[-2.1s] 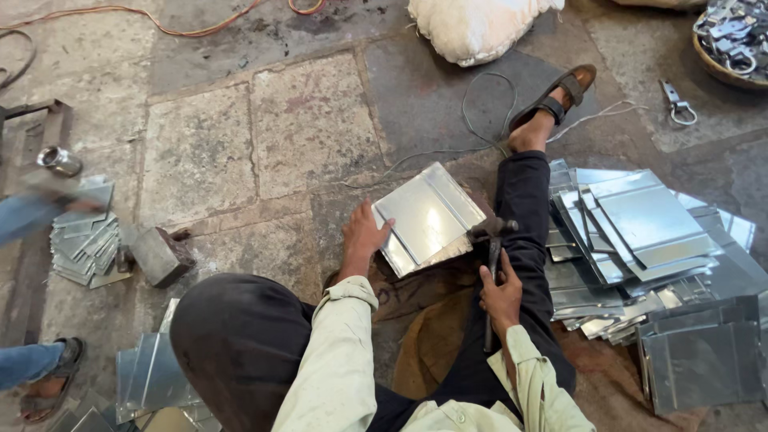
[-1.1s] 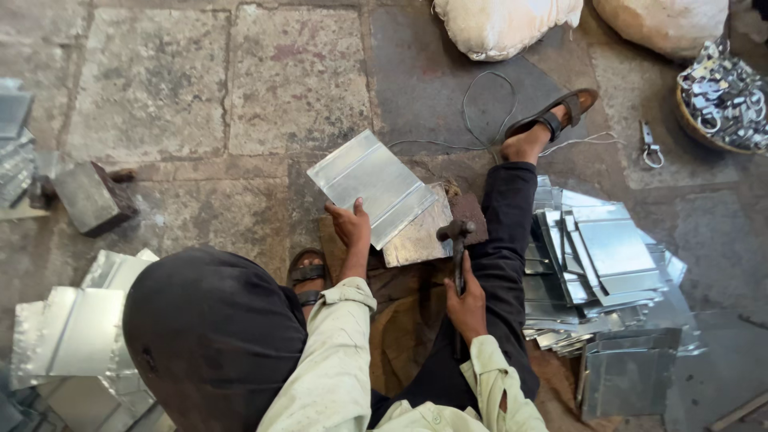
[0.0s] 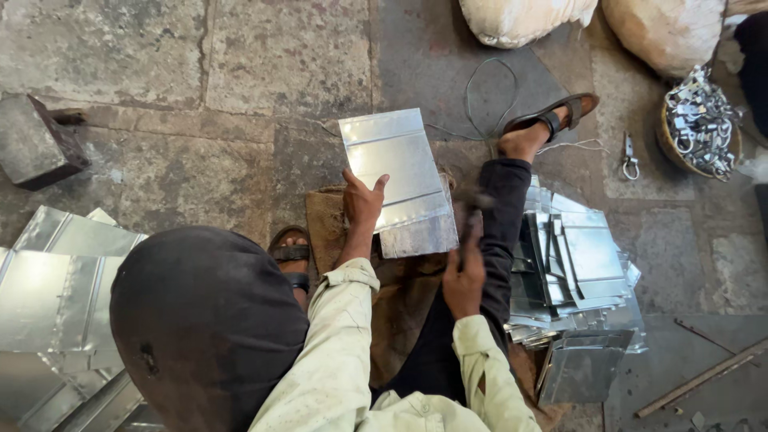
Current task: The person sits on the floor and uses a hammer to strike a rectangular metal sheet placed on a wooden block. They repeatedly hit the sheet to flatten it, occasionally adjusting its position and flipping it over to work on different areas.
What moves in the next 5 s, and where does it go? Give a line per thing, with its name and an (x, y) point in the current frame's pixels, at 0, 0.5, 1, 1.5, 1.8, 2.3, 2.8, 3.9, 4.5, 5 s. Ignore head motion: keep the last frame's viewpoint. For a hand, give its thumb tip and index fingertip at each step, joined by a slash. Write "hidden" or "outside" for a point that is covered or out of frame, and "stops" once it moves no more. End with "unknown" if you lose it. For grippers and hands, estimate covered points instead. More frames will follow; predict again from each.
hammer: (468, 233) (443, 238) (465, 232) (425, 251) (436, 250) (421, 245) (423, 249) (435, 255) (450, 237) (456, 236)
grooved rectangular metal sheet: (394, 169) (396, 167) (399, 173) (401, 173) (405, 170) (403, 168) (401, 169) (344, 154) (101, 207) (101, 207)
left hand: (387, 177)/(343, 169) (388, 177)/(345, 170) (389, 177)/(351, 170) (391, 177)/(358, 170) (392, 176)/(358, 170) (386, 176)/(358, 168) (385, 174)/(356, 168) (310, 171)/(295, 170) (268, 216)/(255, 222) (285, 209)/(266, 209)
right hand: (457, 249)/(481, 225) (443, 258)/(458, 230) (453, 259)/(473, 233) (431, 270)/(442, 241) (436, 273)/(449, 247) (425, 274)/(432, 247) (428, 270)/(436, 245) (434, 259)/(433, 280) (441, 258)/(451, 249) (568, 286)/(586, 294)

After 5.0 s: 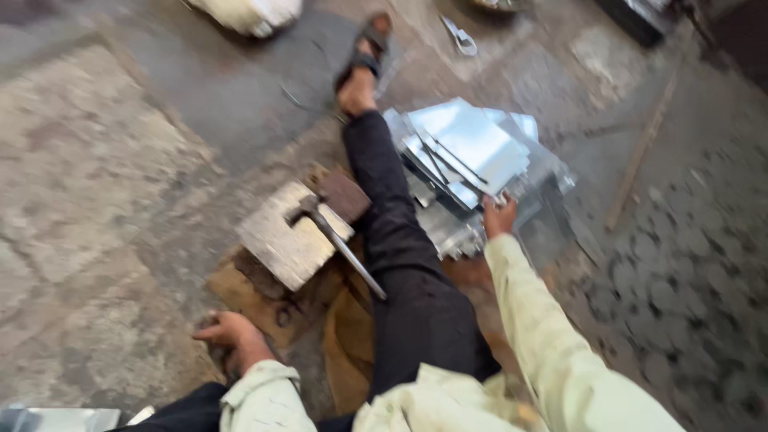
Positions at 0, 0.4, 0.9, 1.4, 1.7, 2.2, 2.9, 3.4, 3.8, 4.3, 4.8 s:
hammer: (331, 236) (331, 236) (331, 236) (331, 236) (331, 236) (339, 239) (363, 297) (346, 308) (332, 306) (457, 306) (420, 222)
grooved rectangular metal sheet: (482, 146) (481, 154) (458, 163) (485, 153) (402, 152) (270, 259) (241, 240) (253, 232) (253, 228) stops
left hand: (205, 315)/(189, 328) (212, 324)/(195, 337) (217, 312)/(199, 319) (216, 302)/(200, 313) (210, 280)/(228, 269) (239, 278)/(230, 279) (236, 258)/(222, 282) (252, 235)/(224, 270) (252, 232)/(225, 264) (256, 230)/(230, 258) (248, 230)/(218, 257)
right hand: (480, 191)/(499, 185) (484, 188)/(514, 170) (446, 223)/(458, 195) (505, 166)/(505, 165) (484, 151)/(469, 150) (342, 246)/(339, 238) (374, 294)/(376, 299) (368, 293)/(364, 303) (357, 296)/(361, 308) (457, 279)/(436, 261) (425, 251)/(411, 252)

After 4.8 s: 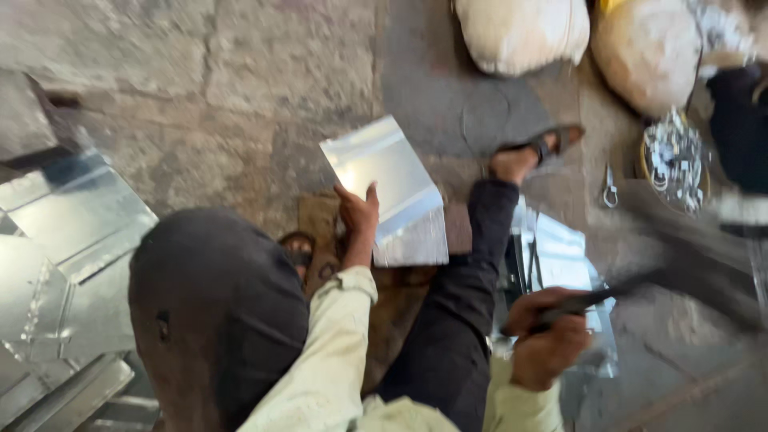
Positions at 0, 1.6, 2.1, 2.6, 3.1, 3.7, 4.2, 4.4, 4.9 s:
hammer: (630, 286) (687, 376) (637, 245) (456, 239) (579, 297) (699, 337) (471, 267) (463, 270) (470, 270)
grooved rectangular metal sheet: (380, 180) (373, 177) (371, 179) (367, 182) (364, 186) (368, 184) (362, 186) (364, 197) (380, 190)
left hand: (373, 180)/(334, 180) (364, 182)/(324, 182) (361, 185)/(323, 184) (359, 186)/(322, 184) (355, 194)/(315, 194) (358, 192)/(318, 191) (353, 194)/(309, 195) (358, 203)/(311, 202) (371, 229)/(343, 210)
right hand: (556, 309)/(531, 300) (625, 353)/(620, 309) (575, 280)/(540, 276) (447, 254)/(442, 263) (510, 256)/(498, 257) (568, 282)/(547, 263) (441, 274)/(436, 285) (435, 276)/(430, 288) (435, 256)/(434, 267)

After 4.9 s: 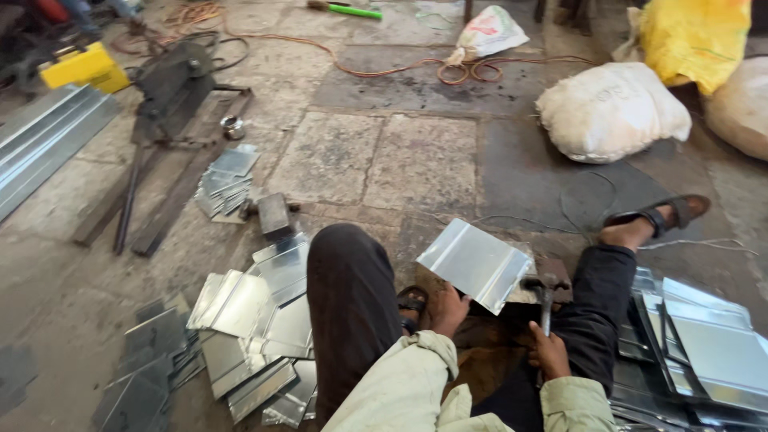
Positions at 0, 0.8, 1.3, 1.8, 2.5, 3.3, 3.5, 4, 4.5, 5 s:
hammer: (546, 314) (547, 326) (545, 329) (546, 332) (627, 288) (548, 282) (544, 269) (534, 279) (540, 298) (548, 312)
grooved rectangular metal sheet: (475, 265) (472, 271) (470, 272) (465, 281) (461, 285) (464, 284) (461, 279) (463, 279) (471, 290) (488, 280)
left hand: (469, 297)/(445, 282) (493, 343)/(486, 332) (492, 287)/(490, 272) (500, 284)/(502, 262) (493, 278)/(494, 257) (493, 275)/(493, 253) (492, 271)/(491, 248) (492, 270)/(491, 248) (501, 279)/(497, 256) (512, 278)/(507, 256)
right hand: (530, 319)/(532, 332) (531, 333)/(536, 345) (539, 338)/(535, 346) (532, 347)/(535, 350) (604, 315)/(584, 308) (544, 305)/(545, 315) (556, 298)/(542, 313) (542, 293)/(536, 310) (540, 314)/(535, 323) (543, 345)/(548, 342)

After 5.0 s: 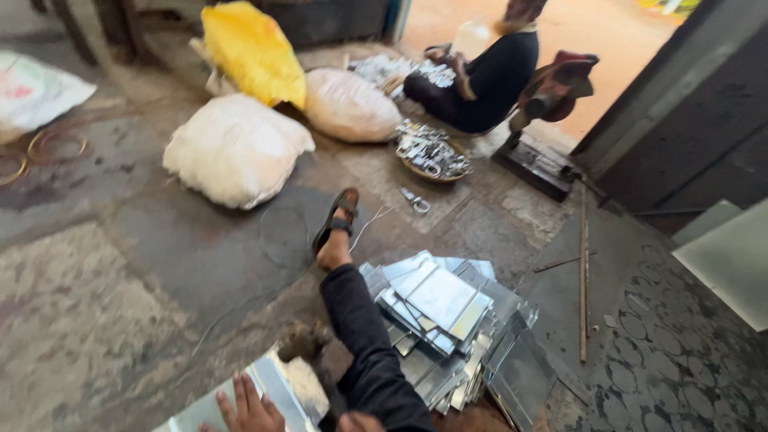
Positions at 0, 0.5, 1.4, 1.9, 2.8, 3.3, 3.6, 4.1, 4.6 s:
hammer: (321, 385) (331, 378) (327, 352) (324, 354) (314, 361) (299, 364) (321, 359) (368, 340) (345, 350)
grooved rectangular metal sheet: (240, 408) (240, 396) (239, 371) (182, 366) outside stops
left hand: (264, 388)/(242, 368) (264, 382)/(243, 365) (274, 356)/(250, 335) (243, 349)/(221, 329) (243, 398)/(227, 371) stops
right hand: (337, 414)/(339, 405) (335, 402)/(341, 412) (328, 356)/(339, 355) unknown

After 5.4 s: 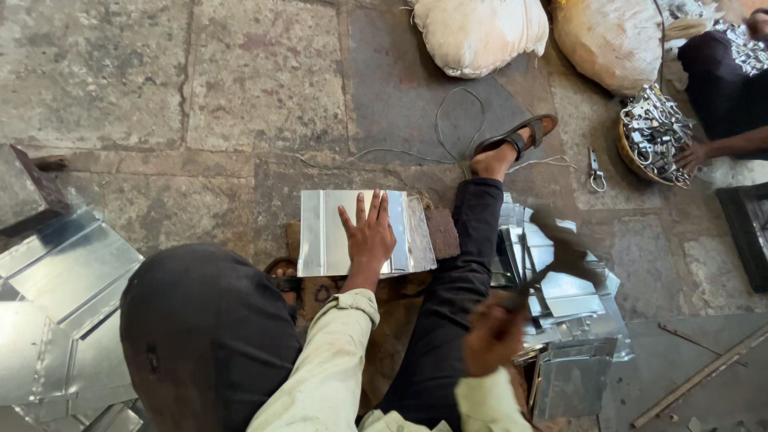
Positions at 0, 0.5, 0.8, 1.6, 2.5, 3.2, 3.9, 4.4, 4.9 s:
hammer: (538, 276) (602, 286) (431, 272) (455, 258) (451, 247) (446, 277) (452, 241) (433, 228) (434, 272)
left hand: (386, 222)/(384, 196) (385, 223)/(380, 198) (384, 223)/(379, 198) (385, 219)/(380, 194) (385, 220)/(379, 195) (383, 218)/(377, 193) (387, 232)/(385, 205) (386, 230)/(382, 203) (332, 207)/(302, 182)
right hand: (493, 311)/(508, 290) (537, 319)/(551, 296) (444, 299)/(457, 279) (455, 303)/(466, 281) (449, 281)/(458, 261) (452, 310)/(459, 288) (446, 271)/(457, 255) (436, 257)/(442, 244) (438, 295)/(436, 284)

